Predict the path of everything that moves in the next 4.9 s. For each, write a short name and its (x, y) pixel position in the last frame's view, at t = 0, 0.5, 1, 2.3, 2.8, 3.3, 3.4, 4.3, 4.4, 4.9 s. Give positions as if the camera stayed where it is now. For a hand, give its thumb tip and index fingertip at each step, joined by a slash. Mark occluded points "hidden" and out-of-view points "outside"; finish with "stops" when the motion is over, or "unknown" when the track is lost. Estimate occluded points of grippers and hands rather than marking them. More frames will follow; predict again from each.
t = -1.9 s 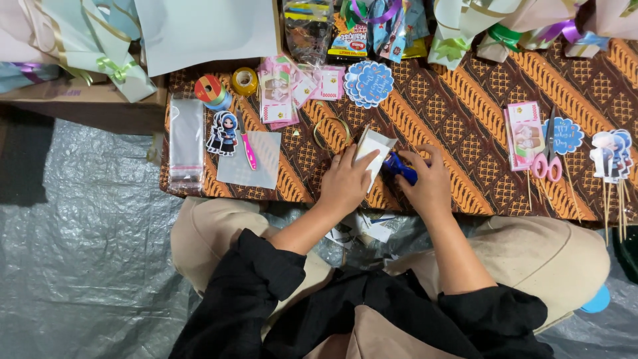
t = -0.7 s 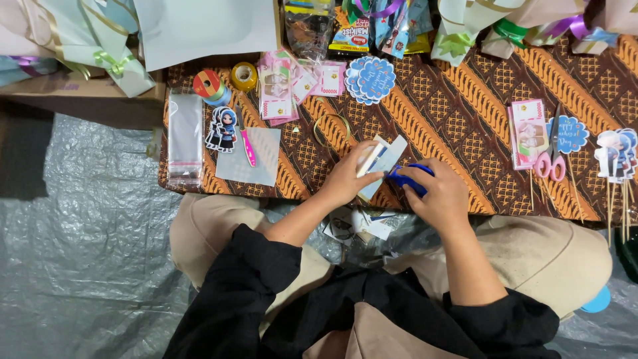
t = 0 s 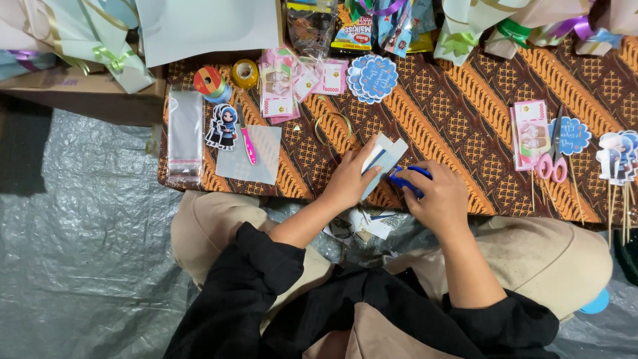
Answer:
small box wrapped in pale blue paper: (381, 163) (379, 161) (380, 161) (371, 152) (373, 153) (375, 153) (376, 153) (364, 137) (365, 137) (364, 130)
blue tape dispenser: (411, 179) (409, 179) (410, 177) (425, 172) (418, 176) (421, 174) (419, 175) (415, 170) (417, 170) (413, 175)
left hand: (380, 165)/(374, 133) (378, 158)/(374, 129) (379, 157)/(373, 128) (367, 141)/(367, 143) (371, 146)/(372, 150) (374, 147)/(368, 134) (371, 147)/(365, 127) (358, 136)/(348, 109) (359, 137)/(346, 109) (357, 133)/(343, 102)
right hand: (406, 188)/(400, 175) (404, 188)/(399, 174) (404, 186)/(400, 173) (419, 180)/(431, 158) (412, 181)/(428, 159) (421, 183)/(434, 166) (418, 186)/(430, 168) (411, 178)/(416, 168) (412, 176)/(413, 169) (404, 181)/(414, 175)

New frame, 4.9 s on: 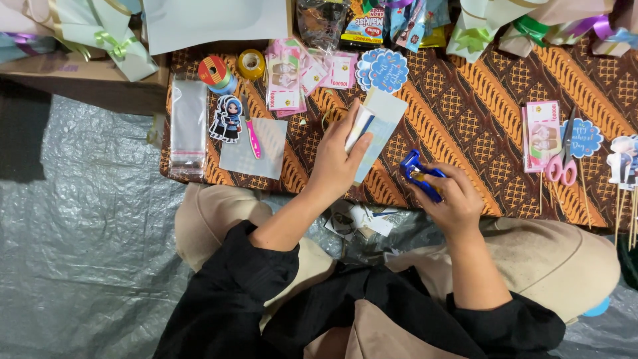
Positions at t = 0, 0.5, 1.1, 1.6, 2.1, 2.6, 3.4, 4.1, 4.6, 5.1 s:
small box wrapped in pale blue paper: (375, 130) (393, 123) (414, 134) (413, 131) (395, 126) (399, 132) (411, 134) (413, 135) (410, 133) (412, 138)
blue tape dispenser: (423, 177) (423, 173) (419, 180) (421, 181) (434, 179) (431, 179) (430, 180) (438, 178) stops
left hand: (368, 133)/(354, 100) (387, 144)/(371, 96) (416, 161)/(403, 108) (416, 160)/(401, 104) (388, 136)/(375, 91) (393, 139)/(378, 98) (409, 156)/(394, 104) (412, 158)/(398, 107) (406, 153)/(392, 104) (411, 154)/(397, 108)
right hand: (413, 182)/(424, 177) (409, 175)/(416, 172) (404, 176)/(419, 179) (404, 176)/(417, 183) (419, 183)/(437, 185) (416, 186)/(437, 191) (415, 187)/(434, 187) (422, 176)/(433, 183) (421, 178)/(431, 185) (423, 184)/(437, 192)

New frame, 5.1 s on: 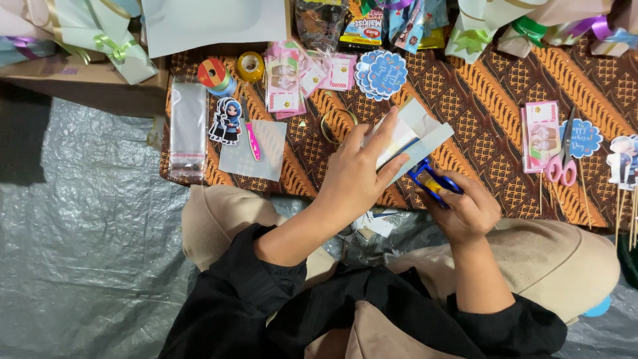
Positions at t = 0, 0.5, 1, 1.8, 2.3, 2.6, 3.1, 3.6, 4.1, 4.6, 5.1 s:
small box wrapped in pale blue paper: (410, 139) (409, 141) (412, 145) (407, 143) (407, 154) (379, 136) (393, 136) (415, 149) (421, 156) (376, 142) (391, 152)
blue tape dispenser: (434, 182) (434, 184) (439, 184) (439, 184) (443, 188) (472, 190) (434, 156) (419, 186) (419, 186) (413, 166) (453, 157)
left hand: (408, 155)/(394, 108) (406, 156)/(395, 110) (406, 154)/(396, 110) (399, 146)/(389, 108) (404, 150)/(399, 120) (373, 128)/(375, 123) (383, 131)/(390, 131) (406, 157)/(397, 115) (408, 175)/(404, 129) (364, 161)/(368, 123) (389, 178)/(373, 139)
right hand: (421, 185)/(435, 192) (420, 186)/(437, 198) (424, 185)/(441, 197) (423, 185)/(440, 193) (430, 193)/(453, 194) (451, 197)/(484, 196) (427, 170)/(443, 143) (421, 175)/(424, 169) (416, 176)/(434, 175) (411, 188)/(418, 144) (407, 168)/(428, 146)

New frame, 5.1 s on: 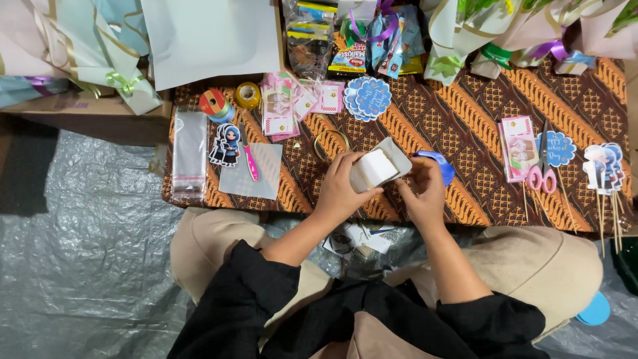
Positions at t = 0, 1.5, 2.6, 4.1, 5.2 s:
left hand: (379, 190)/(362, 155) (368, 188)/(371, 175) (369, 190)/(374, 171) (353, 175)/(350, 162) (369, 186)/(377, 172)
right hand: (395, 181)/(413, 160) (387, 192)/(408, 183) (390, 185)/(393, 173) (406, 183)/(413, 175) (391, 186)/(391, 184)

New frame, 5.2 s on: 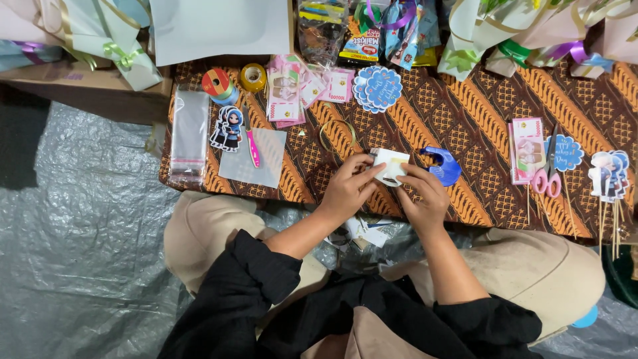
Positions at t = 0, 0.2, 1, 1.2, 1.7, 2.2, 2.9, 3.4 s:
left hand: (375, 179)/(384, 165) (379, 177)/(385, 165) (385, 168)/(385, 163) (387, 170)/(388, 163) (385, 177)/(394, 160) (379, 175)/(387, 156) (385, 169)/(389, 151) (386, 175)/(390, 154)

